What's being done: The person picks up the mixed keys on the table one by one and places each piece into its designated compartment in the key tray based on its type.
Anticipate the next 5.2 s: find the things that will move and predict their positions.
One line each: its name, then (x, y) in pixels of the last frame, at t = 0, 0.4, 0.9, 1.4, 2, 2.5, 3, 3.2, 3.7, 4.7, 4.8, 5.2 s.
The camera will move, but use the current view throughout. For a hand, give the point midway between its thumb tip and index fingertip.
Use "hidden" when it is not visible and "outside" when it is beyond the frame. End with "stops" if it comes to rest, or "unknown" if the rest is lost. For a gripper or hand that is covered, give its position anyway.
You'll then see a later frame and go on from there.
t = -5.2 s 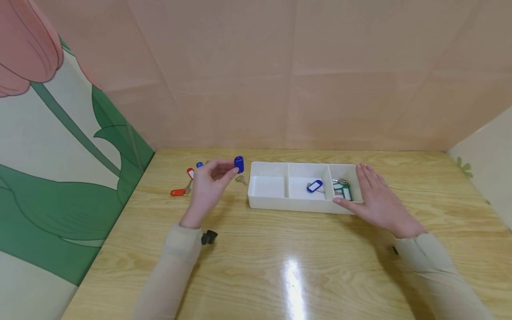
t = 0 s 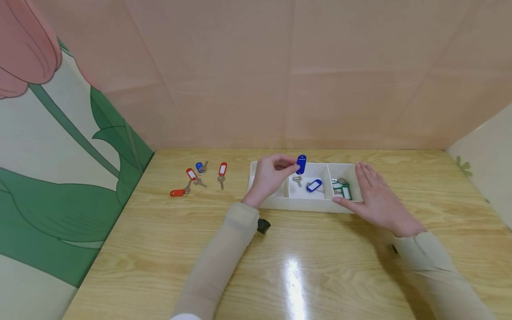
key with dark blue tag: (301, 168) (302, 184) stops
left hand: (307, 165) (305, 160) (300, 159) (296, 160) (286, 162) (278, 162) (270, 162) (267, 163) (256, 167) (239, 175) (237, 175) (229, 176)

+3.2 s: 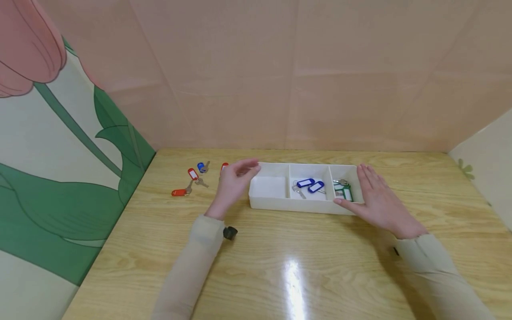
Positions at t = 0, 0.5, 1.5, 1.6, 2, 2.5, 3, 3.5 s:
left hand: (269, 164) (257, 167) (240, 176) (238, 176) (230, 176) (222, 171) (218, 159) unknown

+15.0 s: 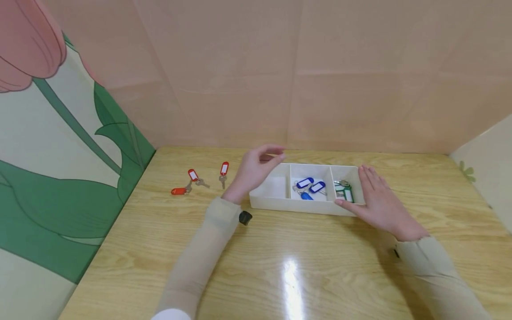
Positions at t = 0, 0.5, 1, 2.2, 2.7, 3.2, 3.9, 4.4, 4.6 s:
left hand: (294, 152) (285, 155) (276, 159) (259, 166) (252, 167) (249, 163) (241, 161) (237, 158) (236, 155)

